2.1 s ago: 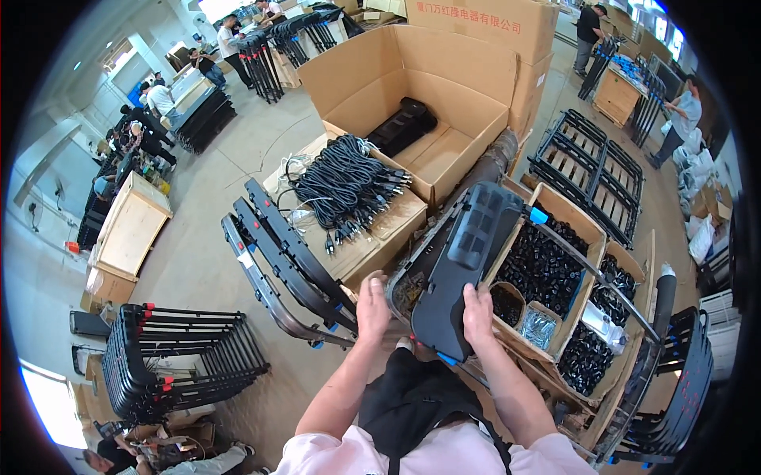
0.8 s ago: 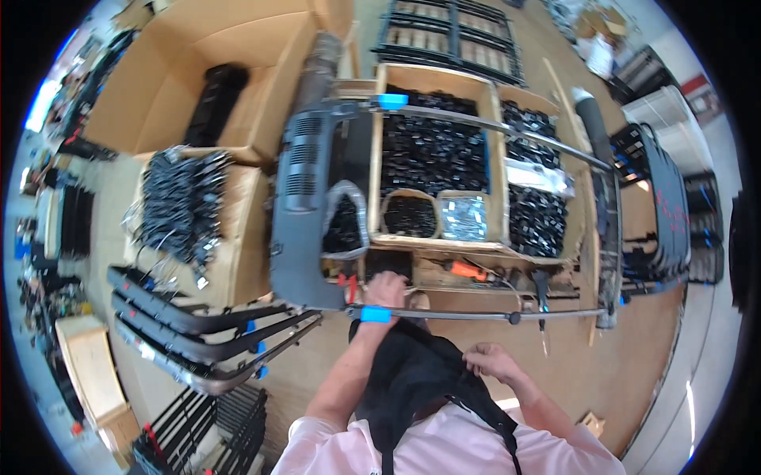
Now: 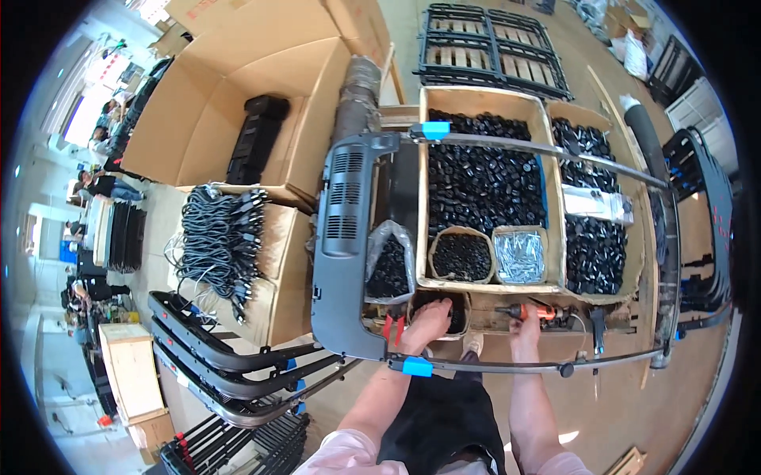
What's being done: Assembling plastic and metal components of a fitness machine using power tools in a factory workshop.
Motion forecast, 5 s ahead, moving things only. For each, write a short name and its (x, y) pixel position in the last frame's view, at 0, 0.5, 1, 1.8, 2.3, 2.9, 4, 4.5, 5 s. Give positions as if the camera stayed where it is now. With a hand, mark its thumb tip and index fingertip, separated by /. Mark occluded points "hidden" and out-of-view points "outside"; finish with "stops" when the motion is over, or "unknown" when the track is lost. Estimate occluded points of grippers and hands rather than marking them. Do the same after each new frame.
orange pneumatic screwdriver: (537, 312) (526, 370) (507, 434) (551, 388) (537, 382) (356, 273) (265, 194) (268, 209) (271, 212)
handful of small black screws: hidden hidden (447, 301) (434, 345) (412, 386) (374, 274) (348, 272) hidden hidden
left hand: (446, 320)/(444, 307) (448, 294)/(450, 296) (442, 284)/(452, 290) (436, 330)/(447, 328) (406, 369)/(418, 362) (352, 248)/(368, 248) (336, 254)/(348, 250) (331, 262)/(327, 251) (334, 260)/(328, 247)
right hand: (527, 302)/(525, 305) (535, 351)/(532, 342) (546, 390)/(541, 409) (521, 373)/(532, 327) (504, 361)/(516, 310) (381, 275)/(379, 215) (302, 211)/(300, 165) (306, 227)/(302, 191) (310, 231)/(303, 194)

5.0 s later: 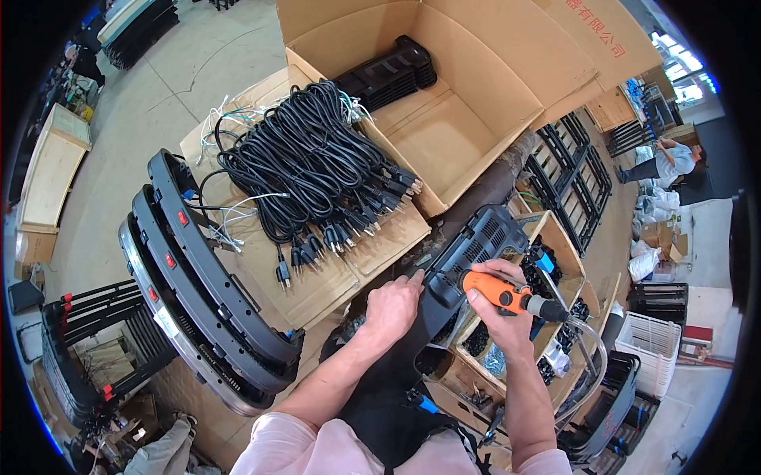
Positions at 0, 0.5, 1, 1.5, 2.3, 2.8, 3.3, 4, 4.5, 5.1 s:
orange pneumatic screwdriver: (502, 293) (478, 284) (480, 280) (509, 353) (484, 454) (480, 446) (465, 438) (441, 427) (439, 426) (449, 436)
handful of small black screws: hidden hidden (414, 330) (421, 370) (415, 423) (381, 410) hidden hidden (368, 385) (381, 394)
left hand: (420, 291)/(419, 274) (422, 291)/(420, 274) (411, 311)/(423, 316) (429, 350)/(442, 350) (419, 406)/(429, 407) (389, 393)/(398, 399) (403, 360)/(409, 353) (402, 359)/(407, 353) (369, 370)/(380, 370) (383, 377)/(392, 383)
right hand: (472, 295)/(489, 265) (452, 288)/(464, 260) (452, 287)/(459, 264) (481, 356)/(501, 324) (462, 455)/(482, 440) (457, 444)/(479, 428) (442, 434)/(462, 416) (420, 424)/(433, 408) (416, 422)/(424, 411) (426, 434)/(441, 417)

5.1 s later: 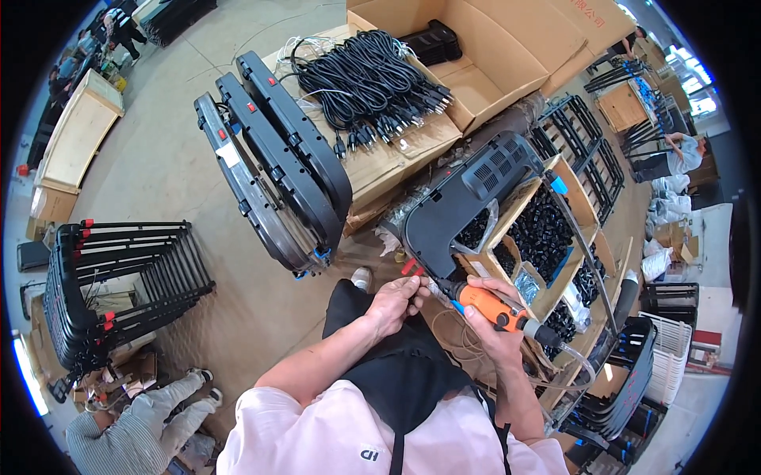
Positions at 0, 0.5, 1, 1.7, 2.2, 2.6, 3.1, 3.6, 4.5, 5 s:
orange pneumatic screwdriver: (493, 310) (481, 308) (483, 304) (468, 285) (457, 278) (471, 272) (493, 250) (470, 214) (474, 210) (578, 219)
handful of small black screws: (414, 297) (421, 294) (423, 293) (416, 292) (414, 295) (409, 285) (430, 257) (430, 271) (422, 266) (478, 236)
left hand: (417, 275)/(425, 285) (418, 265)/(429, 273) (423, 267)/(433, 272) (415, 267)/(427, 276) (418, 275)/(429, 279) (412, 260)/(422, 270) (426, 229)/(442, 238) (436, 248)/(446, 259) (434, 251)/(442, 263) (481, 211)/(489, 222)
right hand: (469, 310)/(484, 283) (457, 309)/(472, 283) (459, 307)/(473, 278) (445, 286)/(459, 259) (435, 276)/(442, 257) (443, 275)/(453, 250) (465, 254)/(479, 223) (445, 217)/(457, 192) (449, 215)/(460, 188) (559, 221)/(570, 196)

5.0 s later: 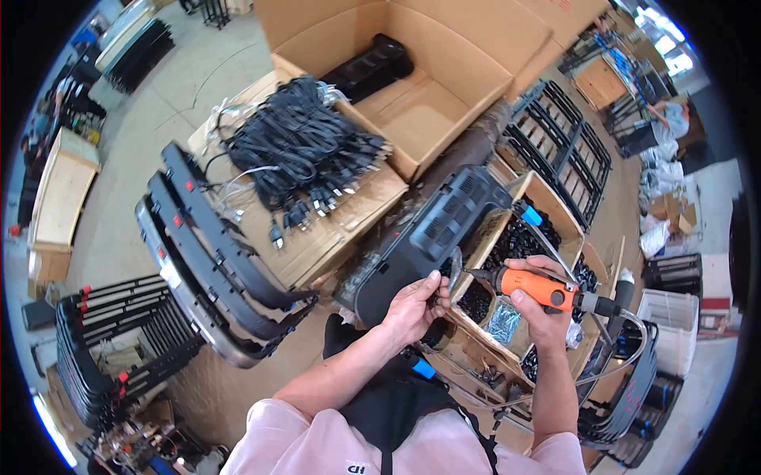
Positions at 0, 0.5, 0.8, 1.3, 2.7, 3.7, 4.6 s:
orange pneumatic screwdriver: (537, 290) (564, 263) (574, 230) (560, 200) (547, 186) stops
handful of small black screws: (433, 299) (492, 260) (512, 238) (489, 247) (490, 236) (489, 246) (488, 244)
left hand: (434, 272)/(445, 282) (491, 236)/(499, 244) (508, 217)/(518, 224) (494, 231)/(498, 232) (493, 216)/(494, 223) (490, 226)/(494, 232) (489, 225)/(494, 229)
right hand: (513, 295)/(530, 260) (545, 265)/(558, 240) (557, 229)/(567, 209) (543, 200)/(550, 183) (533, 195)/(533, 177) (541, 189)/(540, 173) (537, 192)/(534, 181)

